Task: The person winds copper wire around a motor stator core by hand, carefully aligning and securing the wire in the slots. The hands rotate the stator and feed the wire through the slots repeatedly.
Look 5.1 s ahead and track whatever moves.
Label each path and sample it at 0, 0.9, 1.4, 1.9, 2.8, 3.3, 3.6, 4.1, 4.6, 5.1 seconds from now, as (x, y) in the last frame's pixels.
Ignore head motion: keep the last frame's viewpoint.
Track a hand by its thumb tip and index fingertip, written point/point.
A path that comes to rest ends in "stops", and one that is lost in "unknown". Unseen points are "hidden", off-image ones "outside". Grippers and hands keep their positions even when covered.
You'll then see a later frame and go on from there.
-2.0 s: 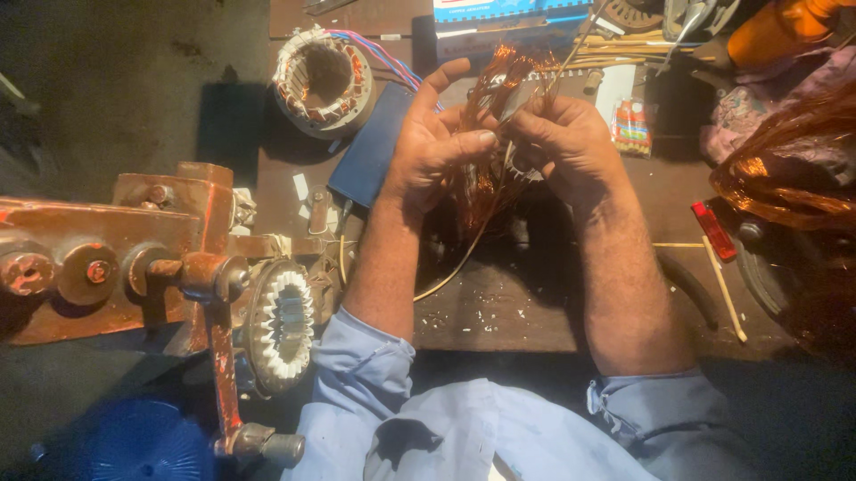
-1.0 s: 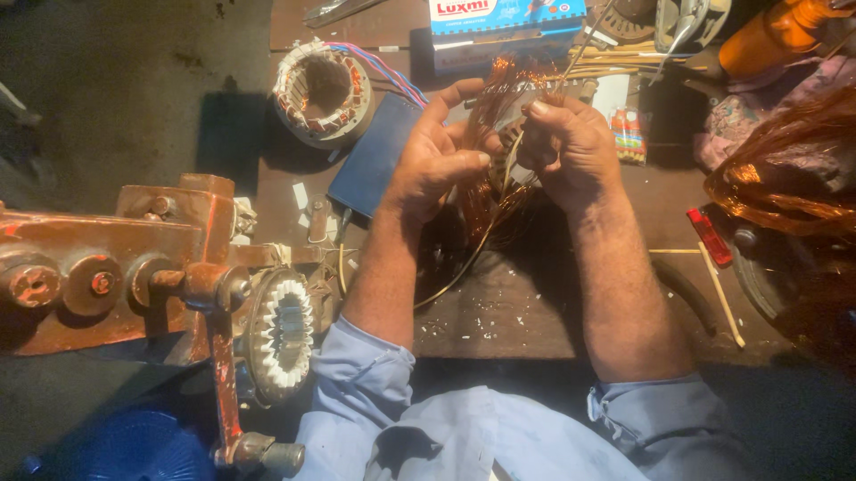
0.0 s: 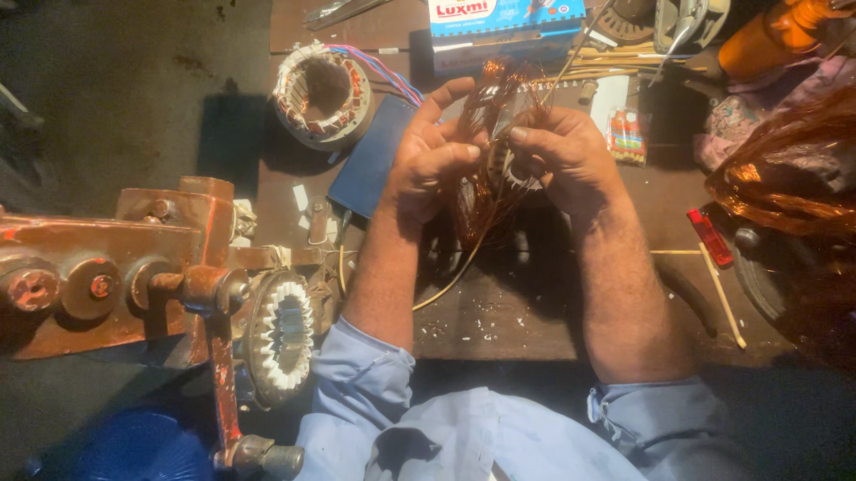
left hand: (469, 153)/(469, 83) (464, 130)/(453, 79) (475, 137)/(463, 80) (478, 139)/(466, 83) (504, 159)/(486, 85) (484, 133)/(465, 79) (478, 133)/(462, 79) (481, 132)/(464, 76) (480, 130)/(464, 76) (473, 125)/(461, 75)
right hand: (518, 132)/(509, 127) (521, 138)/(509, 128) (519, 139)/(510, 120) (508, 138)/(504, 118) (520, 120)/(511, 114) (517, 127)/(508, 119) (515, 138)/(508, 121) (527, 127)/(517, 112) (532, 119)/(518, 107) (546, 113)/(535, 106)

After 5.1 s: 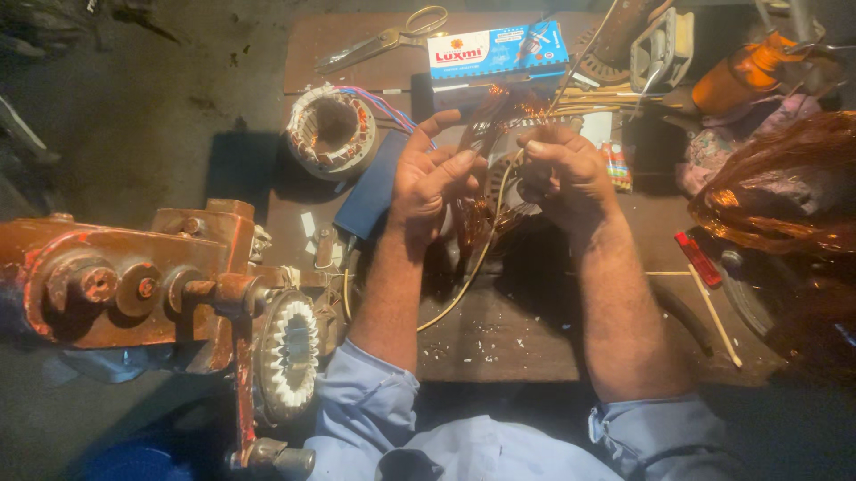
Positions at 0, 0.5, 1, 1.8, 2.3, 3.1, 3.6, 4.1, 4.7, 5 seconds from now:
left hand: (470, 157)/(459, 113) (486, 168)/(470, 121) (485, 166)/(468, 118) (483, 167)/(467, 111) (482, 163)/(459, 112) (468, 155)/(448, 106) stops
right hand: (537, 146)/(527, 140) (519, 151)/(516, 145) (516, 157)/(512, 149) (528, 140)/(521, 135) (520, 152)/(509, 147) (516, 166)/(511, 165) (518, 162)/(513, 148) (513, 161)/(506, 153) (517, 161)/(519, 160) (514, 153)/(508, 143)

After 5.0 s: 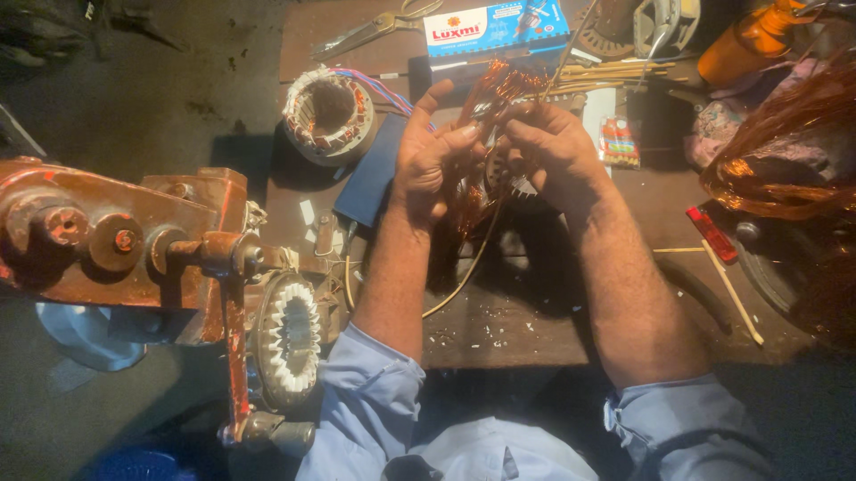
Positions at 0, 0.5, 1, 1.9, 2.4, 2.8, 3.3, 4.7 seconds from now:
left hand: (468, 132)/(448, 84) (468, 129)/(448, 84) (478, 135)/(458, 86) (474, 133)/(454, 85) (476, 134)/(461, 87) (481, 138)/(469, 91) (476, 129)/(453, 89) (476, 133)/(459, 88)
right hand: (516, 125)/(510, 115) (537, 108)/(519, 108) (529, 111)/(518, 110) (529, 140)/(535, 142) (526, 130)/(513, 110) (524, 118)/(518, 123) (529, 125)/(524, 125) (530, 112)/(515, 114)

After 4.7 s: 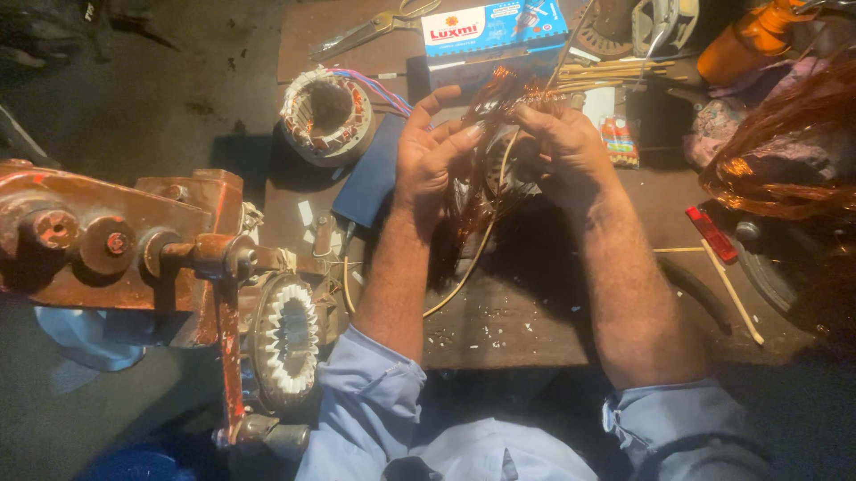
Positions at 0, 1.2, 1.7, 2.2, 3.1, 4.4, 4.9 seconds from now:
right hand: (528, 112)/(513, 114) (520, 113)/(514, 113) (536, 116)/(523, 97) (525, 102)/(513, 110) (536, 109)/(523, 108) (528, 112)/(516, 103) (536, 113)/(526, 106)

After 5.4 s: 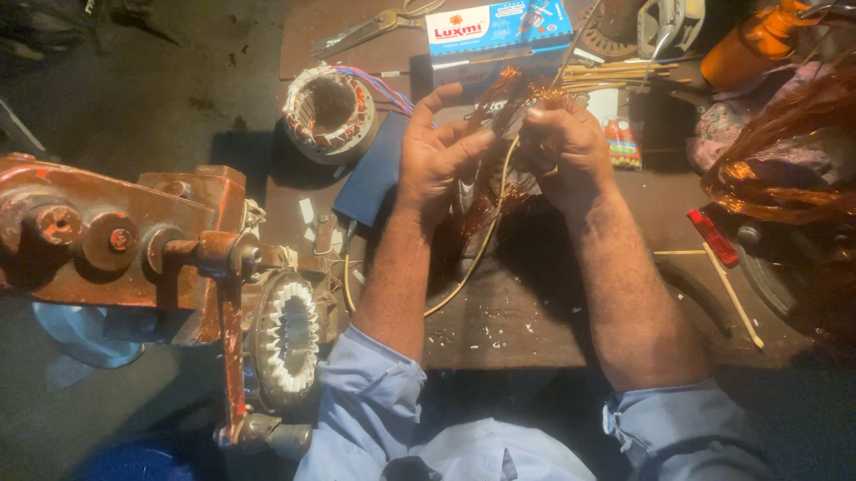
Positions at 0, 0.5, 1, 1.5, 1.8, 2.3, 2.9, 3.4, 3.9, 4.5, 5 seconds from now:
left hand: (484, 137)/(457, 88) (488, 136)/(463, 88) (474, 134)/(449, 86) (463, 125)/(432, 81) (465, 130)/(440, 83) (469, 128)/(448, 83) (470, 127)/(443, 81) (472, 129)/(448, 81) (476, 131)/(449, 82) (490, 140)/(456, 78) (484, 136)/(451, 77)
right hand: (538, 112)/(534, 112) (539, 132)/(536, 126) (517, 148)/(515, 133) (525, 158)/(515, 144) (538, 143)/(520, 124) (527, 129)/(517, 113) (516, 141)/(516, 136) (525, 128)/(513, 117) (534, 134)/(524, 124) (537, 120)/(524, 107) (533, 121)/(522, 113)

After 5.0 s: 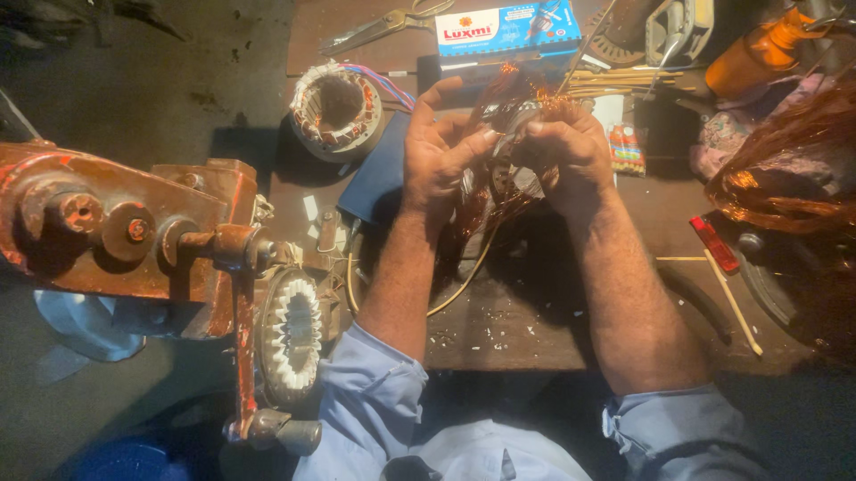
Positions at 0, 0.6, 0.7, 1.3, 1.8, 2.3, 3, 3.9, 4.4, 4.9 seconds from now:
left hand: (491, 138)/(459, 79) (492, 139)/(462, 79) (490, 135)/(457, 77) (480, 132)/(452, 77) (478, 128)/(452, 82) (471, 129)/(451, 86) (474, 128)/(451, 83) (472, 130)/(450, 84) (487, 135)/(466, 86) (484, 129)/(459, 85)

